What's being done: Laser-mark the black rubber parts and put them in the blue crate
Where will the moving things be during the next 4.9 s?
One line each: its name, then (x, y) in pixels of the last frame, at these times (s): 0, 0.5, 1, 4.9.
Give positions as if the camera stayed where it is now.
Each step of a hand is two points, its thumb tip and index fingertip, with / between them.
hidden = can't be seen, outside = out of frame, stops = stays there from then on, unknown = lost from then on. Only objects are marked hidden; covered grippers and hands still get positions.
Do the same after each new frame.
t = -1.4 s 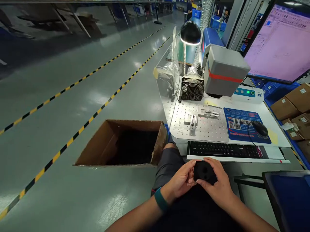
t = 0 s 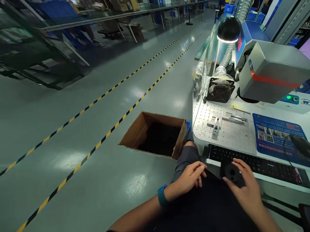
black rubber part: (232, 173) (230, 127) (227, 121) (227, 121)
left hand: (203, 166)/(206, 169) (167, 160)/(166, 150) (161, 155)/(164, 159) unknown
right hand: (227, 176)/(231, 163) (227, 130)/(232, 124) (222, 124)/(228, 119) (231, 129)/(236, 123)

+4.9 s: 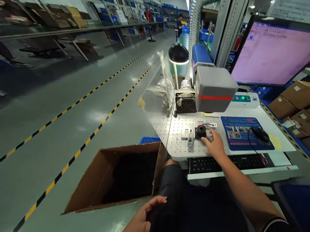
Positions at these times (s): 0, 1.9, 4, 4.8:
black rubber part: hidden hidden (245, 210) (224, 201)
black rubber part: hidden hidden (227, 212) (202, 219)
right hand: (205, 139)/(209, 131) (196, 132)/(203, 128) outside (222, 211)/(223, 190)

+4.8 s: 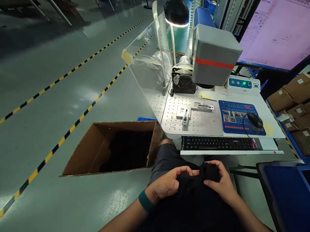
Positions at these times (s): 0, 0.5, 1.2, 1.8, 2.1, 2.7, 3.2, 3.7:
black rubber part: (209, 173) (207, 145) (194, 111) (194, 112) stops
black rubber part: (187, 185) (170, 178) (162, 164) (162, 164) (163, 164) (164, 165) (165, 166) (166, 165)
left hand: (177, 189)/(189, 179) (160, 176)/(174, 169) (159, 162)/(161, 163) (160, 162)/(162, 162) (161, 162)/(163, 162) (162, 165)/(163, 165) stops
right hand: (207, 181)/(210, 165) (205, 151)/(207, 139) (192, 116)/(196, 108) (193, 116)/(199, 108) (193, 116)/(196, 114) (192, 117)/(196, 113) (213, 135)/(213, 129) (209, 154)/(204, 147)

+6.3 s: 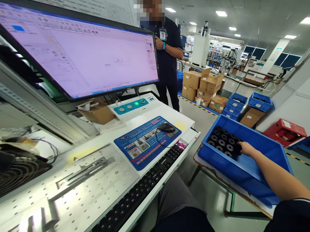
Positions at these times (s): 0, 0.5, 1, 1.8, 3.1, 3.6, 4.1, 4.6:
black rubber part: hidden outside outside outside (49, 217) (55, 215) (50, 215) (50, 215)

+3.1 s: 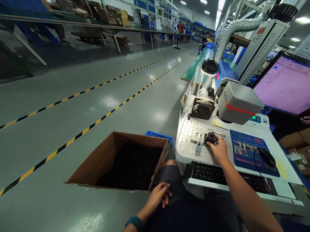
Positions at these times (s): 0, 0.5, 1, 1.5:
right hand: (209, 142)/(215, 135) (209, 143)/(215, 137) (222, 186)/(219, 177) (220, 185)/(218, 176)

